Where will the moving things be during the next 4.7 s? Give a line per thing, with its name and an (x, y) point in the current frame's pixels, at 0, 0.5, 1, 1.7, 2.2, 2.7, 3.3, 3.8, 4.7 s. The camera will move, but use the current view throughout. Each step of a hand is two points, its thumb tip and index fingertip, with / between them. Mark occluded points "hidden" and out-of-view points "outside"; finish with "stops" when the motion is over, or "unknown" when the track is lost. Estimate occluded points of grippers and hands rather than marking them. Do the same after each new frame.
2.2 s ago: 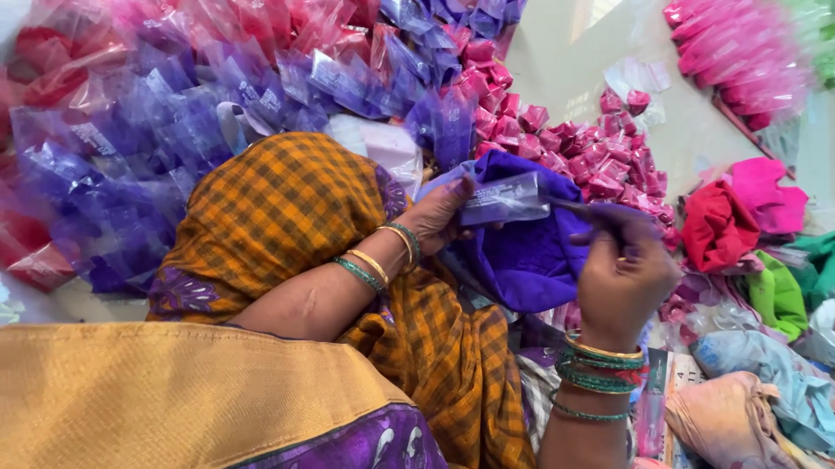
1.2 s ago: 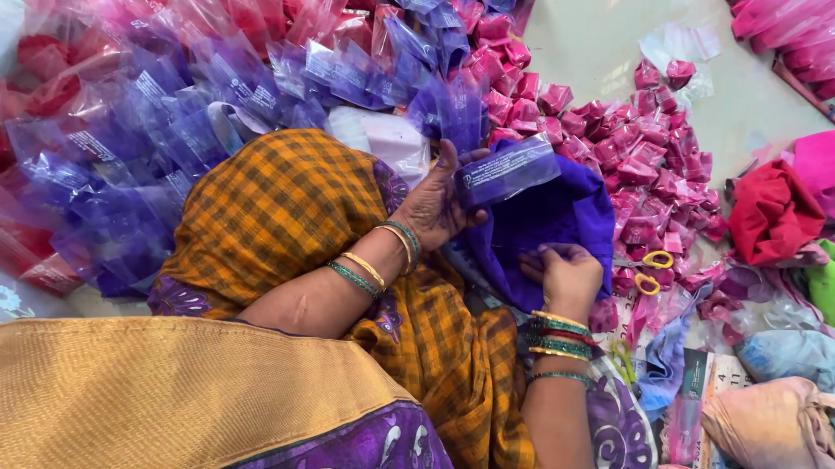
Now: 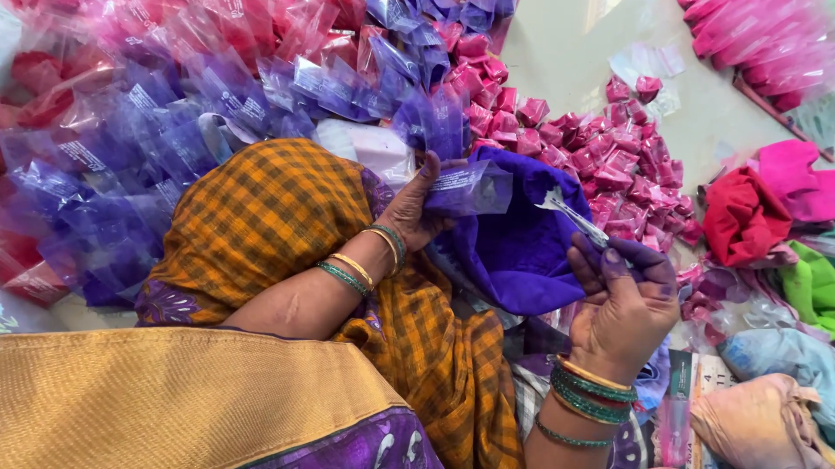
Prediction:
small metal spoon: (578, 220) (567, 201) (515, 253) (541, 228) (555, 208) (570, 202) hidden hidden hidden
clear printed pouch with purple powder: (467, 190) (450, 191) (467, 163) (464, 174) (474, 186) (461, 182) (474, 186) (500, 132) hidden
left hand: (429, 154)/(464, 166) (402, 145)/(470, 173) (416, 147)/(461, 162) (415, 151)/(453, 164) (423, 155)/(462, 170) (408, 152)/(463, 185) (437, 171)/(467, 186) (446, 164)/(462, 153) (484, 194)/(492, 156)
right hand: (612, 251)/(623, 242) (586, 256)/(588, 246) (531, 248)/(529, 246) (566, 252)/(573, 243) (593, 234)/(601, 227) (613, 238)/(614, 228) (505, 238)/(537, 200) (535, 118)/(530, 118) (639, 314)/(654, 303)

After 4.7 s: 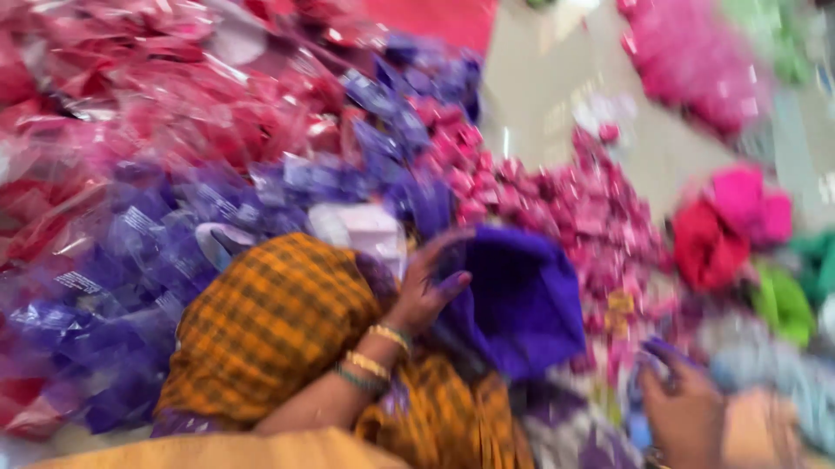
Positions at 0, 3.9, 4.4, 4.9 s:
purple cloth powder bag: (511, 300) (567, 359) (560, 369) (560, 369)
left hand: (468, 277)/(470, 235) (447, 350)/(445, 329) (348, 334)/(351, 305) (341, 316)/(342, 305)
right hand: (637, 363)/(649, 347) outside (585, 467)/(603, 441) outside

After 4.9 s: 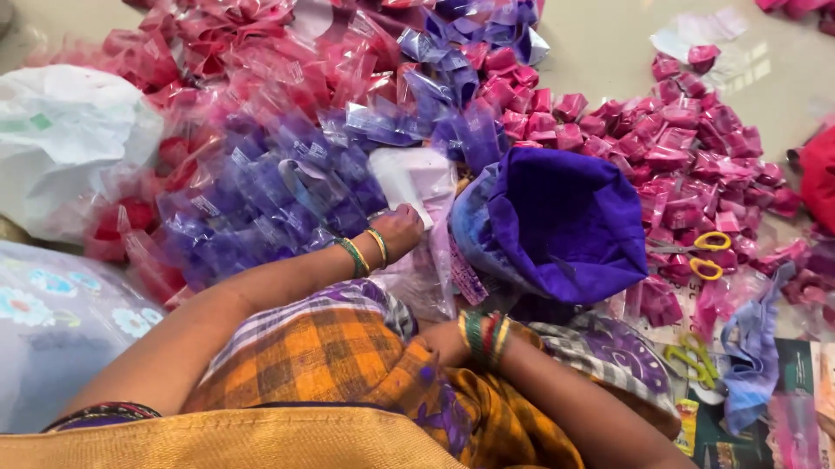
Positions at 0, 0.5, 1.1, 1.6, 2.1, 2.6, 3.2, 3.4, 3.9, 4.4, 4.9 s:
empty clear plastic pouch: hidden (408, 224) (479, 211) (481, 251) (493, 241) (476, 251) (468, 255) (471, 255) (462, 269) (476, 251) (497, 255)
left hand: (410, 232)/(410, 223) (415, 212)/(400, 207) (480, 208)/(453, 209) (493, 211)/(485, 232) (491, 231)/(470, 217) (465, 228)/(485, 201) (464, 240)/(478, 203) (467, 250)/(486, 218) (468, 301)/(486, 229) (470, 283)/(486, 230) (491, 291)/(510, 242)
right hand: (419, 371)/(414, 368) (409, 368)/(403, 362) (493, 249)/(492, 233) (505, 221)/(513, 223) (515, 226)/(522, 219) (491, 261)/(477, 240) (480, 300)/(483, 286) (466, 298)/(469, 284) (479, 297)/(460, 281) (507, 283)/(494, 252) (569, 253)/(558, 234)

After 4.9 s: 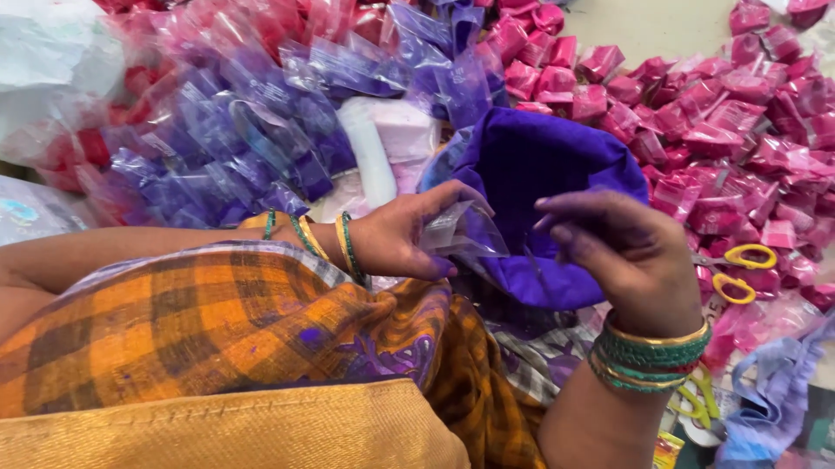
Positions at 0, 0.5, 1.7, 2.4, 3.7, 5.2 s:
empty clear plastic pouch: (463, 232) (455, 225) (440, 244) (442, 215) (440, 246) (445, 243)
left hand: (447, 277)/(485, 216) (455, 272)/(481, 203) (445, 307)/(487, 210) (456, 273)/(455, 140) (442, 289)/(468, 229) (440, 295)/(476, 232)
right hand: (560, 240)/(548, 211) (465, 263)/(469, 223) (474, 284)/(439, 262) (458, 235)/(458, 219) (464, 298)/(439, 241) (559, 251)/(563, 216)

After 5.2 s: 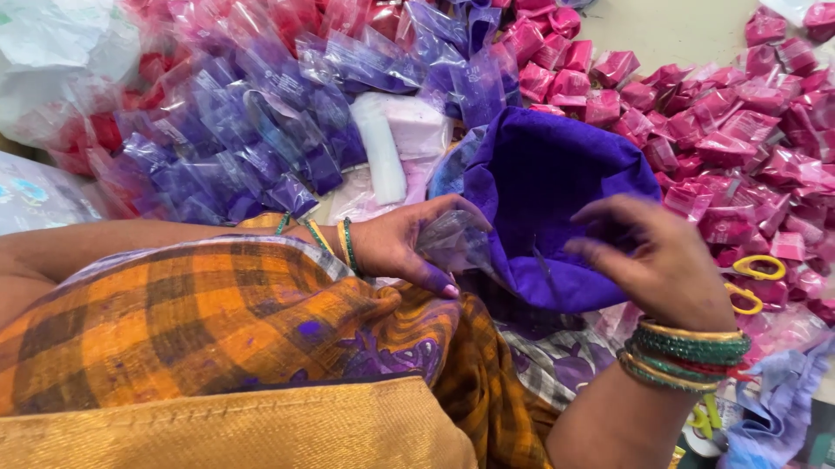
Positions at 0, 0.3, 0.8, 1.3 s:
small metal spoon: (543, 267) (540, 246) (537, 218) (558, 203)
right hand: (570, 255)/(576, 220) (536, 279)/(553, 234) (538, 214)/(533, 210) (594, 199)/(585, 195)

